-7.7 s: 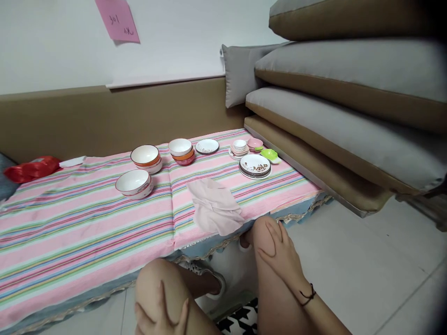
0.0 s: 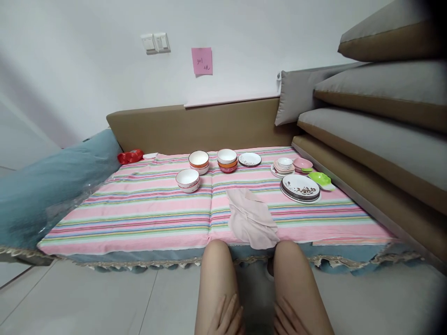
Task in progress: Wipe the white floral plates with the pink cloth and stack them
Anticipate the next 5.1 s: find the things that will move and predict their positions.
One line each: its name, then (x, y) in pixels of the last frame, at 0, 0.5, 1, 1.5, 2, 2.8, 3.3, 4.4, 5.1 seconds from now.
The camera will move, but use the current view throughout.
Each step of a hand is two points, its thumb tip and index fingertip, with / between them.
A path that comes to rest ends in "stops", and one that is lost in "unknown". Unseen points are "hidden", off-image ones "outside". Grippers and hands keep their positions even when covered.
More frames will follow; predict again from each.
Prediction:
white floral plate: (249, 159) (249, 159) (249, 159) (249, 159) (249, 159) (255, 161) (249, 215) (207, 245) (204, 247)

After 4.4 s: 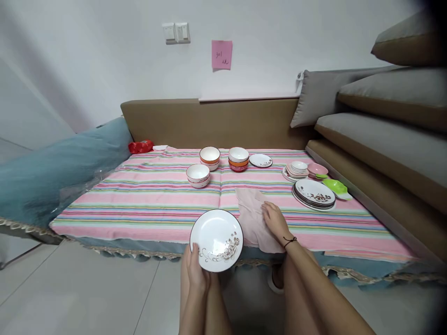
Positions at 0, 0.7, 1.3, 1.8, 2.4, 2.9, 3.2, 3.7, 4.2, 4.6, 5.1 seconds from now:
white floral plate: (217, 240) (214, 243) (212, 245) (242, 260) (248, 255) (233, 253) (237, 269) (248, 269) (251, 271) (262, 289) (250, 259)
pink cloth: (256, 220) (261, 222) (351, 191) (299, 230) (254, 264) (258, 262) (257, 267) (258, 269) (259, 280) (274, 298) (254, 254)
left hand: (196, 241)/(199, 236) (194, 244)/(195, 236) (192, 244)/(195, 239) (214, 243)/(218, 232) (234, 249)/(226, 232) (222, 244)/(215, 231) (222, 251)/(220, 237) (240, 258)/(235, 238) (240, 261)/(237, 236) (251, 275)/(256, 246) (234, 248)/(234, 234)
right hand: (265, 212)/(259, 207) (273, 194)/(270, 193) (402, 209)/(397, 211) unknown

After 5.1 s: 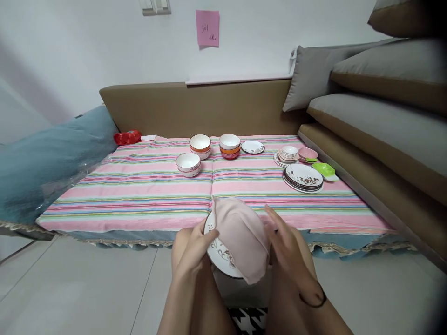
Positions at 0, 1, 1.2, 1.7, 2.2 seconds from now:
white floral plate: (235, 242) (232, 254) (236, 254) (245, 224) (239, 184)
pink cloth: (243, 237) (248, 251) (248, 257) (254, 217) (252, 197)
left hand: (220, 233)/(220, 221) (218, 238)/(219, 224) (226, 237)/(227, 218) (237, 208)/(235, 199) (229, 165)/(235, 169)
right hand: (262, 229)/(258, 213) (281, 221)/(276, 214) (241, 241)/(234, 217) (240, 194)/(249, 200) (246, 167)/(246, 171)

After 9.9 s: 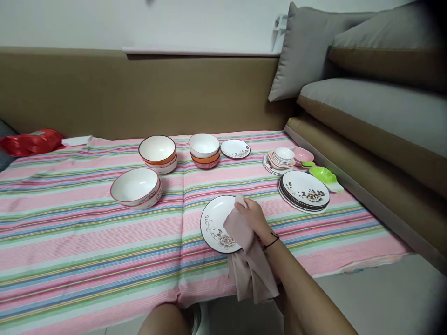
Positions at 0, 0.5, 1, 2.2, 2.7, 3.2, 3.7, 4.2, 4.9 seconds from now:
white floral plate: (225, 224) (225, 226) (223, 220) stops
pink cloth: (249, 253) (249, 256) (253, 251) (242, 248) (239, 255) stops
right hand: (236, 203)/(240, 209) (236, 205)/(238, 209) (238, 201)/(238, 204) (234, 205)/(225, 198) (218, 227)/(211, 222) (218, 223)/(216, 211) (213, 224)/(208, 209) (207, 225)/(205, 208) (205, 231)/(199, 216)

